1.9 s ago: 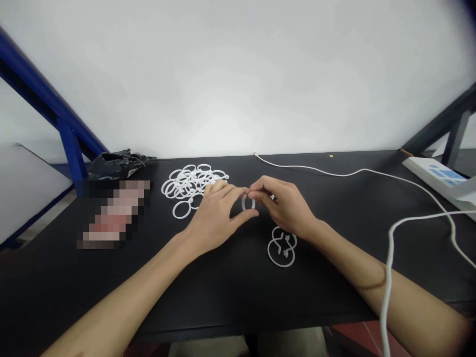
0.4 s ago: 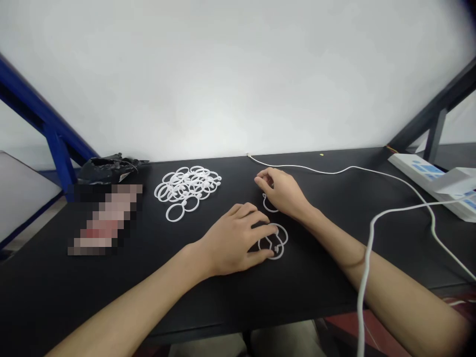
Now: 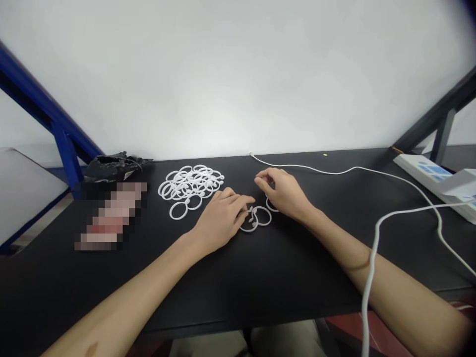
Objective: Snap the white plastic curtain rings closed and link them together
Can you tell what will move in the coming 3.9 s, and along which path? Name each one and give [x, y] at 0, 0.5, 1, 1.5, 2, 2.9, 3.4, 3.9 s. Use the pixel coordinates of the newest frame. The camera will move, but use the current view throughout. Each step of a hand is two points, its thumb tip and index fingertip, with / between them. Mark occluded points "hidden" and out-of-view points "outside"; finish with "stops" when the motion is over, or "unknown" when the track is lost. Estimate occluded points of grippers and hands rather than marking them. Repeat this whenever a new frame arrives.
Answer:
white plastic curtain ring: [248, 220] [240, 204] [242, 197] [244, 199] hidden hidden hidden hidden
white plastic curtain ring: [261, 216] [261, 216] [261, 216] [261, 216] [261, 216] [259, 215] [244, 201] [237, 199]
left hand: [247, 211]/[255, 202] [241, 195]/[239, 182] [250, 202]/[244, 191] [255, 207]/[246, 193] [210, 180]/[206, 167] [243, 216]/[256, 217] [245, 204]/[245, 205] [241, 198]/[240, 200]
right hand: [258, 178]/[258, 183] [244, 195]/[245, 197] [248, 188]/[247, 190] [247, 189]/[247, 191] [253, 185]/[257, 191] [256, 182]/[255, 181] [249, 187]/[246, 184] [241, 196]/[241, 195]

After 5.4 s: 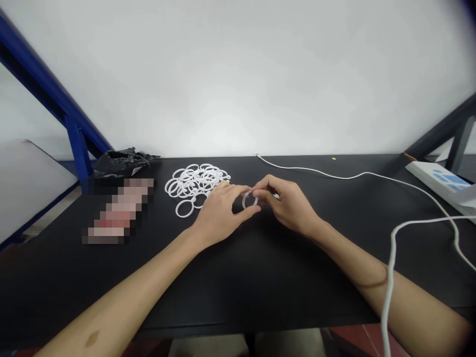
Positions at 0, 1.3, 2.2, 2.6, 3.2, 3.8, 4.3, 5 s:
white plastic curtain ring: hidden [263, 198] [246, 207] [250, 202] [246, 196] [240, 192] [225, 178] hidden
left hand: [258, 207]/[253, 194] [241, 202]/[244, 185] [247, 197]/[246, 201] [257, 206]/[254, 193] [253, 200]/[248, 189] [203, 160]/[203, 157] [194, 159]/[193, 162] [221, 174]/[223, 176]
right hand: [254, 191]/[254, 196] [270, 189]/[263, 182] [250, 199]/[249, 201] [254, 192]/[254, 194] [253, 192]/[251, 187] [247, 187]/[248, 189] [226, 171]/[227, 171] [262, 193]/[260, 187]

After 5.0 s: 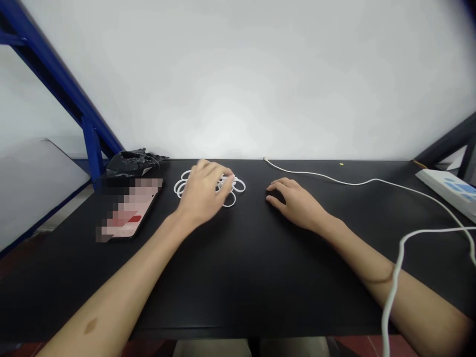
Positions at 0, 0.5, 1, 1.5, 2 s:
left hand: [232, 177]/[232, 179] [261, 210]/[261, 212] [247, 194]/[241, 177] [237, 191]/[225, 167] [237, 189]/[225, 164]

